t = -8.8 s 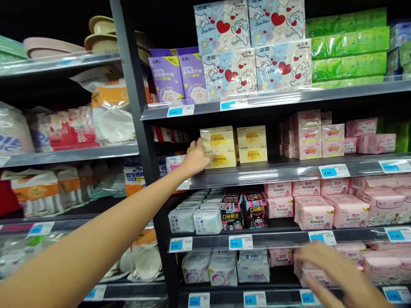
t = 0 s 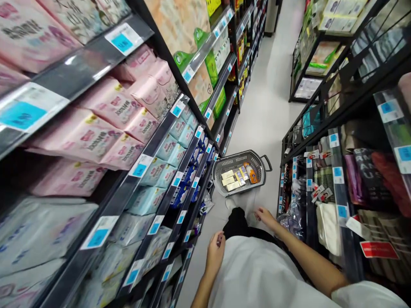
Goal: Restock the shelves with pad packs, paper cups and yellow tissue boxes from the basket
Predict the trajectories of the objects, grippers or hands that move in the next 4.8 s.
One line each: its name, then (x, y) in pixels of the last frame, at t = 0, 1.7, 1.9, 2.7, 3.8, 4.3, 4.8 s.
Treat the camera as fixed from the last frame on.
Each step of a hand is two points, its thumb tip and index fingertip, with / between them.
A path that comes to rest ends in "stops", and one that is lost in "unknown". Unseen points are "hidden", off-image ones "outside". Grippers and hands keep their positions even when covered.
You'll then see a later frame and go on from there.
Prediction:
orange and white paper cup pack: (251, 174) (249, 166) (242, 157) (236, 134) outside hidden hidden
right hand: (252, 209)/(254, 212) (250, 168)/(253, 169) (247, 160)/(249, 162) (258, 149)/(254, 141) (205, 281)/outside unknown

